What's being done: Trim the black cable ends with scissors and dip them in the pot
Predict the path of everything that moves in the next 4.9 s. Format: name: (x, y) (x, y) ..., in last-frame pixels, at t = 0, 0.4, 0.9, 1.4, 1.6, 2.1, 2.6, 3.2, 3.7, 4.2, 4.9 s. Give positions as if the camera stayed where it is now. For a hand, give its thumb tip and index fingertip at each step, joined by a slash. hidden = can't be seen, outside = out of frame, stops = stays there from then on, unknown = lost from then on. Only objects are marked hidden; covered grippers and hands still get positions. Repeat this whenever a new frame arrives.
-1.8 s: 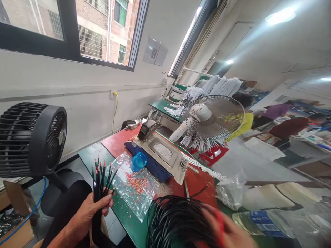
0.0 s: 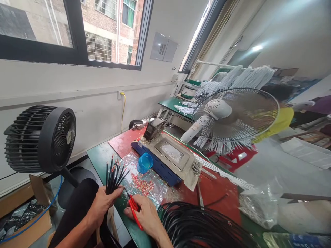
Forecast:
red-handled scissors: (133, 207) (134, 207) (143, 200) (141, 203) (141, 204) (141, 206) (140, 207) (140, 205) (139, 206) (139, 208) (141, 202)
bundle of black cables: (111, 186) (111, 186) (115, 191) (118, 195) (119, 196) (120, 197) (119, 198) (118, 196) (118, 196) (119, 198) (115, 193)
left hand: (123, 187)/(121, 193) (124, 187)/(123, 190) (128, 198)/(127, 198) (130, 201)/(128, 208) (130, 201)/(127, 211) (130, 203)/(130, 210) (128, 204)/(129, 211) (128, 200)/(129, 204) (128, 198)/(127, 207) (128, 204)/(126, 211) (126, 196)/(126, 197)
right hand: (126, 206)/(134, 212) (126, 204)/(140, 213) (137, 190)/(134, 207) (133, 196)/(132, 209) (133, 195)/(131, 211) (134, 193)/(130, 208) (131, 198)/(129, 210) (132, 198)/(128, 210) (131, 196)/(129, 212) (130, 197)/(128, 209) (130, 196)/(131, 204)

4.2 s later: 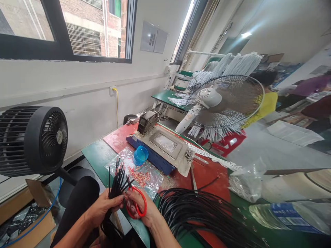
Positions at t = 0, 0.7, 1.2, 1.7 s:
red-handled scissors: (136, 198) (137, 193) (117, 205) (153, 158)
bundle of black cables: (115, 192) (111, 187) (106, 189) (87, 187)
single black cable: hidden hidden (108, 220) (141, 191)
left hand: (124, 195)/(124, 203) (122, 189)/(123, 190) (116, 186)/(119, 191) (90, 190)/(96, 196)
right hand: (126, 189)/(125, 201) (126, 188)/(127, 195) (118, 208)/(113, 200) (146, 153)/(147, 153)

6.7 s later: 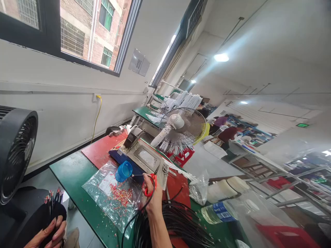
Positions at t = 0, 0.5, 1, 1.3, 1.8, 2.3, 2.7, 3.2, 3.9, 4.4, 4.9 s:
red-handled scissors: (149, 184) (178, 205) (195, 230) (127, 211) (125, 211) (113, 226) (114, 226) (122, 216) (122, 220) stops
bundle of black cables: hidden (58, 212) (83, 225) (83, 234) (94, 218) (87, 210) (87, 210) (93, 214) (98, 218) stops
single black cable: (137, 214) (167, 232) hidden hidden hidden hidden hidden hidden hidden hidden hidden
single black cable: hidden (79, 205) (103, 214) (104, 228) (104, 219) (98, 211) (99, 211) (106, 215) (108, 220) stops
right hand: (145, 174)/(144, 176) (176, 197)/(175, 202) (167, 218)/(164, 213) (116, 216)/(112, 214) (114, 210)/(116, 217) (106, 227)/(112, 233) (105, 225)/(119, 230) (115, 209)/(113, 228) (114, 215)/(111, 229) (118, 209)/(113, 227) (118, 211)/(114, 229)

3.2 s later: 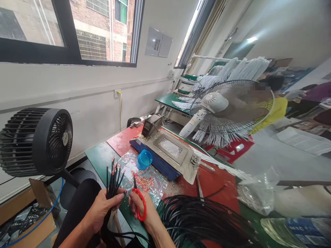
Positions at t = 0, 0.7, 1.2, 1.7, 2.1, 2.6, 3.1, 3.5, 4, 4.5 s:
left hand: (124, 194)/(125, 194) (127, 197)/(126, 204) (128, 197)/(126, 207) (128, 199)/(126, 208) (129, 198)/(129, 204) (128, 197)/(129, 204) (127, 196)/(129, 202) stops

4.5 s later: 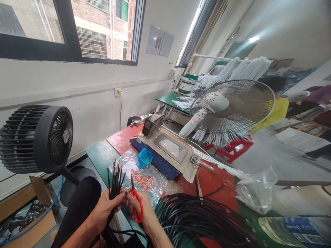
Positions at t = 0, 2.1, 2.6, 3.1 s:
red-handled scissors: (136, 200) (154, 159) (154, 159) (159, 172)
bundle of black cables: (114, 192) hidden hidden (88, 181)
single black cable: (124, 195) (140, 187) (140, 187) (152, 197)
right hand: (128, 193)/(128, 204) (149, 153)/(150, 158) (150, 153)/(150, 158) (147, 165)/(146, 165)

